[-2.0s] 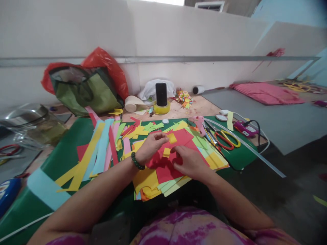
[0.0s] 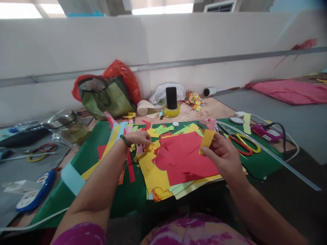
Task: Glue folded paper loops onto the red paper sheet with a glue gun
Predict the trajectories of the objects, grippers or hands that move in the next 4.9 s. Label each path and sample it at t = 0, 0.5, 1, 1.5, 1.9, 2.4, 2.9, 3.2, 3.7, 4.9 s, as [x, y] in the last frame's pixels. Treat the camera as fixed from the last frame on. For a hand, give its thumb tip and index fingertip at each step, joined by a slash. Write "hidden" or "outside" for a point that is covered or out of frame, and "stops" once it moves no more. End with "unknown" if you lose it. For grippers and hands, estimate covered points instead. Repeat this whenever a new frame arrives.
short yellow paper strip: [207, 140] [194, 146] [182, 142] [177, 143] [181, 142] [182, 142] [182, 143] [183, 143] [183, 144] [111, 106]
left hand: [149, 145]/[149, 146] [161, 137]/[155, 141] [179, 145]/[179, 142] [179, 139]/[174, 142] [178, 142]/[176, 148] [179, 143]/[178, 150] [181, 142]/[177, 152] [182, 143]/[179, 151] [185, 143]/[179, 144] [122, 107]/[120, 108]
right hand: [200, 146]/[202, 133] [191, 151]/[195, 132] [180, 146]/[186, 128] [182, 145]/[178, 144] [181, 140]/[183, 145] [182, 139]/[186, 145] [181, 141]/[184, 146] [183, 141]/[191, 140] [183, 140]/[192, 137] [195, 138]/[199, 127]

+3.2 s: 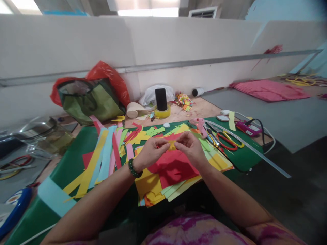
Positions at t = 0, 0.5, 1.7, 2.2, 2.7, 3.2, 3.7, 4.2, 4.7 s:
short yellow paper strip: [172, 145] [172, 146] [91, 112] [168, 147] [106, 125] [86, 131] hidden hidden hidden
left hand: [171, 145]/[169, 153] [174, 145]/[169, 146] [103, 112]/[101, 114] [166, 149]/[163, 149] [109, 126]/[110, 123] [89, 132]/[89, 130] [123, 145]/[124, 142] [121, 143]/[123, 141] [131, 133]/[133, 130]
right hand: [173, 143]/[181, 141] [173, 142]/[181, 139] [184, 138]/[188, 128] [174, 134]/[171, 128] [188, 153]/[196, 161] [198, 156]/[200, 158] [178, 211]/[183, 221] [182, 180]/[179, 180] [133, 151]/[132, 134]

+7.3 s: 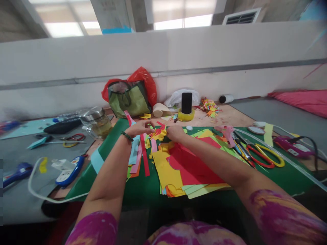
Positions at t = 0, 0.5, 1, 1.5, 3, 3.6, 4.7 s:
short yellow paper strip: hidden [168, 123] [172, 120] [177, 122] [160, 133] [154, 129] [143, 123]
left hand: [156, 132]/[153, 130] [158, 137]/[156, 135] [162, 132]/[157, 133] [158, 119]/[155, 129] [113, 104]/[125, 109] [156, 121]/[155, 122] [148, 116]/[146, 117]

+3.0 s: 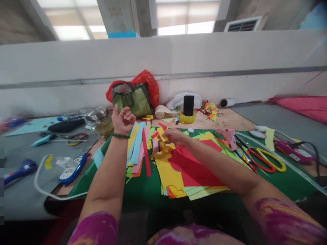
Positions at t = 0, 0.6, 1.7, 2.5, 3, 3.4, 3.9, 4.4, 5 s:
pink glue gun: [229, 136] [229, 136] [229, 136] [229, 136] [229, 136] [229, 132] [242, 142] [222, 151] [220, 152]
short yellow paper strip: [162, 134] [157, 130] [147, 124] [203, 150] [203, 159] [200, 154] [199, 155] stops
left hand: [118, 104]/[129, 110] [159, 122]/[157, 123] [152, 117]/[150, 118] [205, 150]/[201, 147] [203, 158]/[204, 157] [198, 157]/[198, 160] [199, 159]/[200, 164] stops
right hand: [160, 135]/[163, 136] [161, 129]/[161, 127] [206, 145]/[199, 142] [203, 152]/[203, 156] [231, 148]/[238, 150] [220, 138]/[226, 142] [235, 148]/[240, 156] [217, 158]/[218, 162] [216, 158]/[230, 167]

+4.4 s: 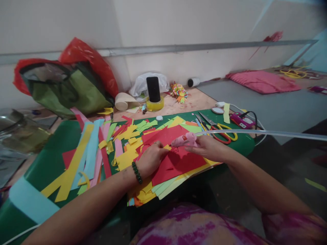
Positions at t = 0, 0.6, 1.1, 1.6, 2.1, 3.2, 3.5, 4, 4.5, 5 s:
pink glue gun: [186, 140] [185, 142] [184, 142] [189, 139] [186, 144] [192, 126] [193, 121] stops
left hand: [166, 152]/[169, 155] [166, 152]/[171, 155] [166, 152]/[170, 155] [166, 153]/[168, 158] [166, 153]/[168, 158] [168, 145]/[163, 150] [167, 144]/[164, 152] [170, 148]/[165, 155] [171, 149]/[171, 155] [171, 150]/[171, 158]
right hand: [183, 148]/[186, 150] [182, 147]/[196, 152] [183, 148]/[196, 153] [186, 147]/[203, 154] [186, 149]/[203, 154] unknown

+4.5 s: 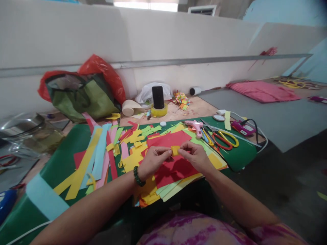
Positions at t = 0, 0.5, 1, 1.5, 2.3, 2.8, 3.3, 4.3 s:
short yellow paper strip: [175, 150] [176, 151] [176, 152] [178, 155] [131, 140] hidden hidden hidden
left hand: [176, 152]/[175, 158] [175, 153]/[175, 161] [176, 154]/[175, 161] [178, 156]/[176, 158] [126, 145]/[126, 146] [131, 134]/[129, 134] [136, 140]/[136, 138] [131, 137]/[134, 136]
right hand: [177, 150]/[181, 154] [177, 150]/[181, 154] [177, 150]/[181, 154] [177, 151]/[183, 143] [187, 152]/[188, 142] [181, 157]/[181, 151] [178, 160]/[178, 155] [176, 163]/[176, 159]

